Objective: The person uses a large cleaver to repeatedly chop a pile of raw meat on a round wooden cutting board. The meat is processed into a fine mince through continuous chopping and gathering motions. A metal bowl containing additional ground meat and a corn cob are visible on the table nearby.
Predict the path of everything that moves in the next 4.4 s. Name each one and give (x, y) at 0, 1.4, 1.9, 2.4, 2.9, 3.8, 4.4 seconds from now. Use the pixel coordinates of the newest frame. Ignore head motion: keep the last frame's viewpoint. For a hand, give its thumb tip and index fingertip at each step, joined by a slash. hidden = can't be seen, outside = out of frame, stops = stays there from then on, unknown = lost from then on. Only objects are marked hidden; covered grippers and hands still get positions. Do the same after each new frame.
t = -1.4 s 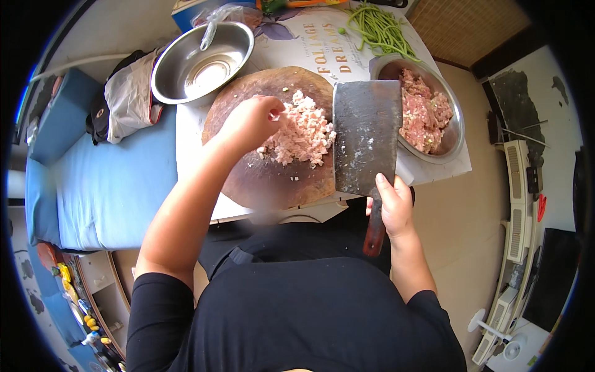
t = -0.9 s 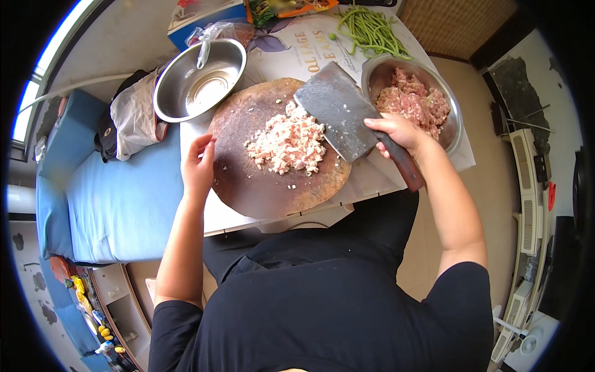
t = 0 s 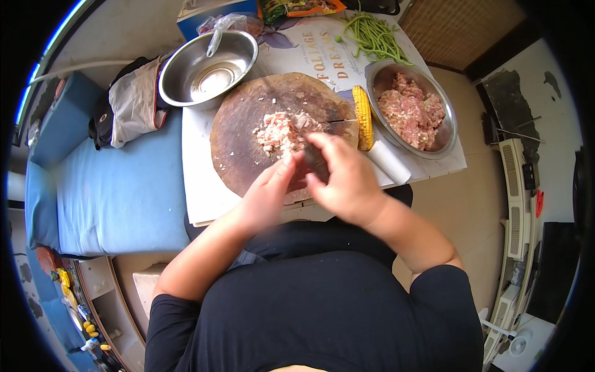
large cleaver with wooden handle: (313, 154) (292, 103) (296, 104) (290, 113) (303, 102) (298, 104) (299, 111)
left hand: (292, 159)/(311, 158) (248, 142)/(238, 137) (260, 141)/(246, 138) (260, 137)/(246, 131) (268, 133)/(252, 132) (265, 143)/(249, 146) (263, 145)/(249, 144)
right hand: (314, 174)/(314, 138) (391, 187)/(388, 182) (395, 190)/(396, 189) stops

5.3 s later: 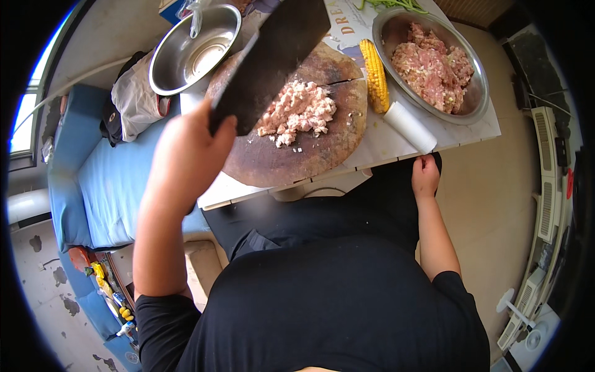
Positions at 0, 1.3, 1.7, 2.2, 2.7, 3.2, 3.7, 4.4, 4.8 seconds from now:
large cleaver with wooden handle: (267, 67) (253, 76) (262, 75) (245, 56) (216, 46) (252, 88) (256, 80) (274, 86) (274, 87)
left hand: (241, 123)/(229, 124) (229, 116)/(215, 115) (229, 115)/(215, 117) (212, 104)/(202, 111) (201, 103)/(195, 113) (223, 130)/(213, 133) (225, 127)/(214, 131) (239, 128)/(227, 131) (242, 127)/(229, 130)

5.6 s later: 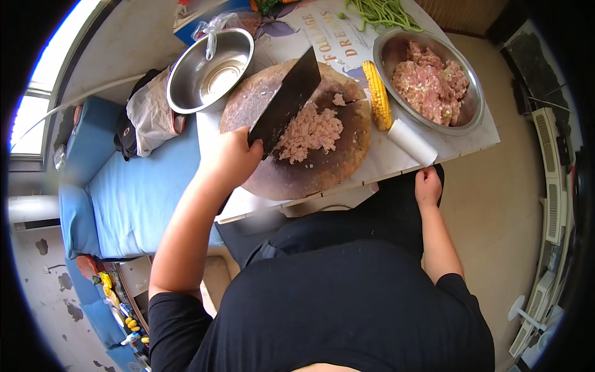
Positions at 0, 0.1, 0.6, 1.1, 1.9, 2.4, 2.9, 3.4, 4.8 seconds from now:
large cleaver with wooden handle: (284, 105) (281, 93) (262, 77) (245, 98) (255, 115) (261, 112) (252, 98) (248, 92) (269, 105)
left hand: (255, 141)/(243, 144) (251, 133)/(240, 137) (240, 127)/(231, 135) (224, 135)/(219, 143) (231, 148)/(225, 154) (235, 149)/(227, 153) (228, 149)/(219, 154) (234, 146)/(226, 152) (245, 142)/(235, 146)

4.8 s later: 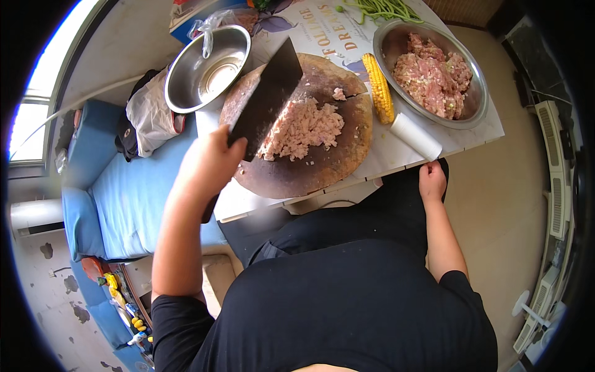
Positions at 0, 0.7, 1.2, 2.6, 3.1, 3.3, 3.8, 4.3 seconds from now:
large cleaver with wooden handle: (265, 102) (273, 106) (286, 107) (240, 73) (262, 101) (236, 68) (260, 72) (286, 104)
left hand: (242, 141)/(232, 146) (244, 148)/(235, 153) (258, 147)/(246, 148) (229, 123)/(226, 136) (239, 135)/(227, 138) (217, 118)/(214, 130) (230, 127)/(220, 135) (251, 139)/(237, 140)

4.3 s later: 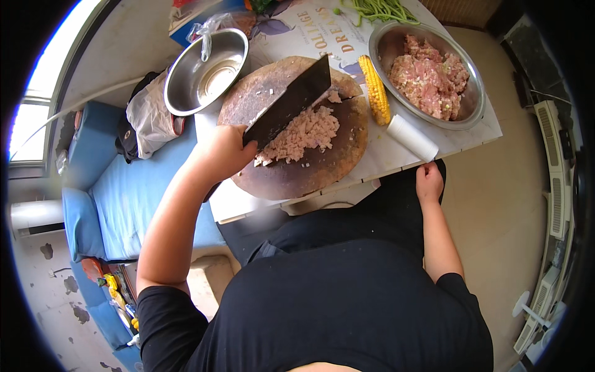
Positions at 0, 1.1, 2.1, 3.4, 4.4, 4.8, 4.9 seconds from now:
large cleaver with wooden handle: (286, 106) (256, 77) (271, 105) (339, 110) (277, 109) (277, 110) (264, 98)
left hand: (251, 140)/(238, 141) (231, 126)/(228, 138) (260, 175)/(250, 140) (223, 162)/(210, 157) stops
right hand: (423, 167)/(424, 167) (424, 167)/(425, 168) (387, 168)/(377, 163) (351, 136)/(358, 132) (310, 121)/(328, 112) (309, 123)/(328, 116) (303, 113)/(321, 105)

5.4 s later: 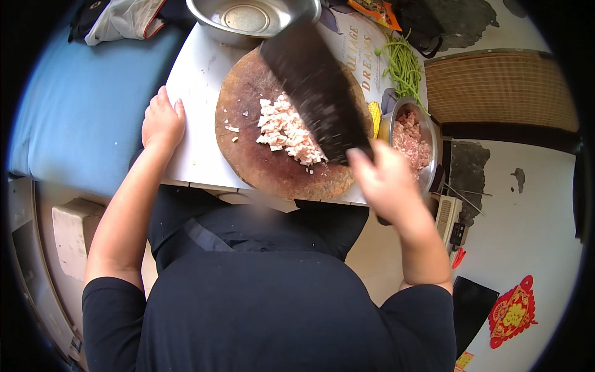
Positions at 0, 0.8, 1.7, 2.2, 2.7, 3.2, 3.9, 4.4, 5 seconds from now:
large cleaver with wooden handle: (318, 97) (313, 104) (324, 98) (368, 82) (348, 98) (351, 80) (349, 92) (382, 81) (338, 109)
right hand: (354, 154)/(359, 153) (349, 144)/(358, 147) (365, 142)/(368, 145) (376, 137)/(380, 143) (373, 131)/(378, 137) (380, 124)/(383, 125) (382, 132)/(384, 138) (390, 141)/(389, 149) (369, 150)/(372, 151)

